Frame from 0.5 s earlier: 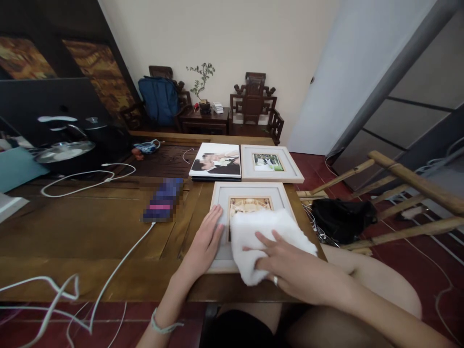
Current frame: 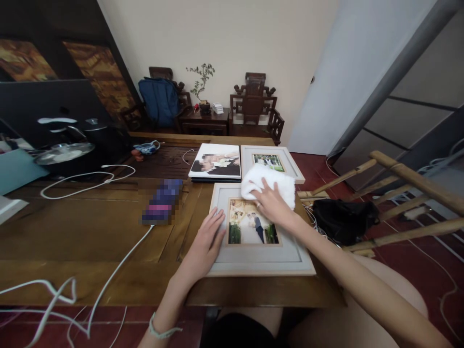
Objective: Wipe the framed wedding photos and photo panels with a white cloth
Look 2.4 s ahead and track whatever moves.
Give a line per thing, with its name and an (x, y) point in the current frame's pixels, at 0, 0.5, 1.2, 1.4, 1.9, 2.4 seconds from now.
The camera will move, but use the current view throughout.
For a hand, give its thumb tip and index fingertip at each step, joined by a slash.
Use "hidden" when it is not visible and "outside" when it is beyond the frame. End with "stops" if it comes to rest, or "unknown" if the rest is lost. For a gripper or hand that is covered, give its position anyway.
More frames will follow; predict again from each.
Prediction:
white cloth: (268, 185) (273, 252) (283, 221) (284, 267) (264, 183) (268, 248)
left hand: (224, 231)/(228, 214) (223, 231)/(228, 215) (223, 231)/(229, 215) (222, 229)/(227, 213) (221, 228)/(223, 209) (214, 223)/(213, 205)
right hand: (258, 204)/(246, 197) (274, 286)/(251, 285) (278, 245)/(259, 240) (275, 306)/(253, 302) (261, 200)/(250, 201) (265, 283)/(247, 280)

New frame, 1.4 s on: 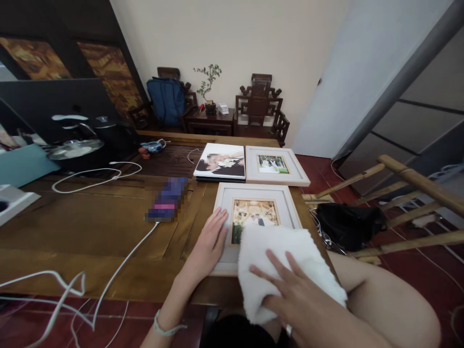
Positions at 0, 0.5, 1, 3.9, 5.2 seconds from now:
white cloth: (286, 271) (269, 185) (270, 250) (290, 270) (289, 255)
light wooden framed wedding photo: (257, 225) (258, 224) (264, 228) (278, 158) (281, 158)
left hand: (226, 229)/(231, 214) (225, 229)/(227, 209) (218, 223)/(217, 205) (254, 161)/(248, 158) unknown
right hand: (277, 310)/(256, 305) (265, 202)/(253, 203) (267, 286)/(250, 282) unknown

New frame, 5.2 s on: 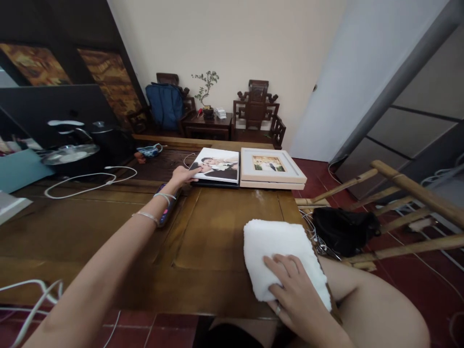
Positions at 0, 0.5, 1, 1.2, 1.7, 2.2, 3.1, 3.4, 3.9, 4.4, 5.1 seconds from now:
white cloth: (283, 261) (284, 245) (380, 268) (366, 256) (334, 219) (286, 243) (283, 243) (292, 229) (280, 227) (277, 224) (288, 281)
white wedding portrait photo panel: hidden hidden (216, 215) (231, 236) (244, 239) (242, 235) (245, 238) stops
right hand: (266, 297)/(272, 294) (296, 272)/(293, 286) (389, 249)/(394, 246) (371, 245)/(374, 237) (348, 225)/(345, 229) (292, 278)/(275, 281) (284, 278)/(273, 282) (301, 256)/(285, 250) (278, 248)/(264, 250) (290, 246)/(267, 241) (293, 319)/(288, 335)

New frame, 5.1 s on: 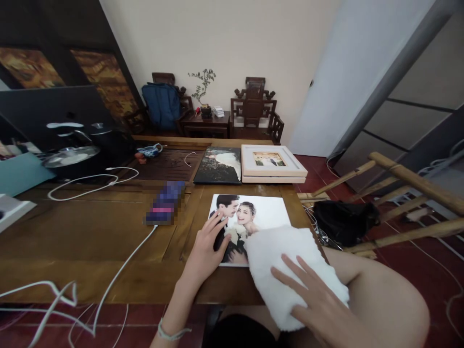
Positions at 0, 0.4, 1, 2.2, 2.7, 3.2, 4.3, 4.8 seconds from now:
white cloth: (293, 271) (276, 199) (293, 272) (280, 226) (284, 228) (284, 241) (261, 199) (263, 264)
right hand: (300, 303)/(296, 318) (289, 217)/(267, 211) (303, 305)/(297, 320) (298, 250)/(275, 247) (298, 255)/(276, 255) (306, 270)/(282, 272) (267, 218)/(246, 214) (256, 299)/(244, 305)

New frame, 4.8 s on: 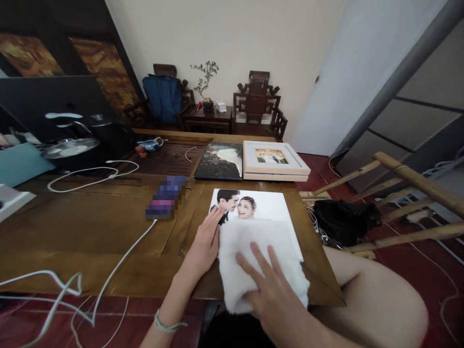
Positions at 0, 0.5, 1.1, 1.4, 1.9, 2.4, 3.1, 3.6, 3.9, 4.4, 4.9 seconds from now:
white cloth: (262, 261) (265, 196) (280, 238) (263, 199) (267, 191) (295, 263) (277, 192) (292, 265) (281, 220) (276, 205) (285, 263)
left hand: (220, 227)/(227, 210) (221, 227)/(228, 210) (229, 234)/(233, 212) (228, 233)/(233, 214) (228, 233)/(233, 214) (227, 232)/(233, 215) stops
right hand: (255, 296)/(242, 301) (265, 218)/(246, 209) (296, 273)/(269, 269) (261, 219)/(244, 211) (275, 209)/(255, 204) (317, 309)/(298, 313) (287, 212)/(268, 205) (314, 306)/(299, 314) (297, 247)/(276, 243) (289, 227)/(267, 223) (311, 305)/(288, 310)

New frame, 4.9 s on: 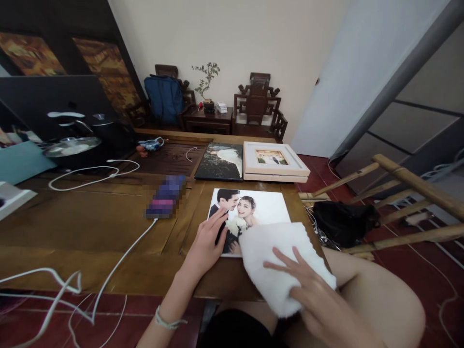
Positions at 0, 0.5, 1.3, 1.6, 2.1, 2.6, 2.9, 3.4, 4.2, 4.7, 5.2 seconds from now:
white cloth: (284, 263) (272, 192) (272, 221) (263, 189) (270, 263) (260, 193) (261, 227) (282, 215) (277, 218) (234, 193) (283, 205)
right hand: (310, 305)/(287, 309) (281, 212)/(260, 204) (287, 246)/(265, 246) (271, 206)/(250, 201) (285, 304)/(262, 306) (262, 213)/(244, 207) (265, 261)/(244, 257) (293, 244)/(269, 236) (287, 245)/(262, 237) (238, 209)/(219, 207) (292, 230)/(272, 222)

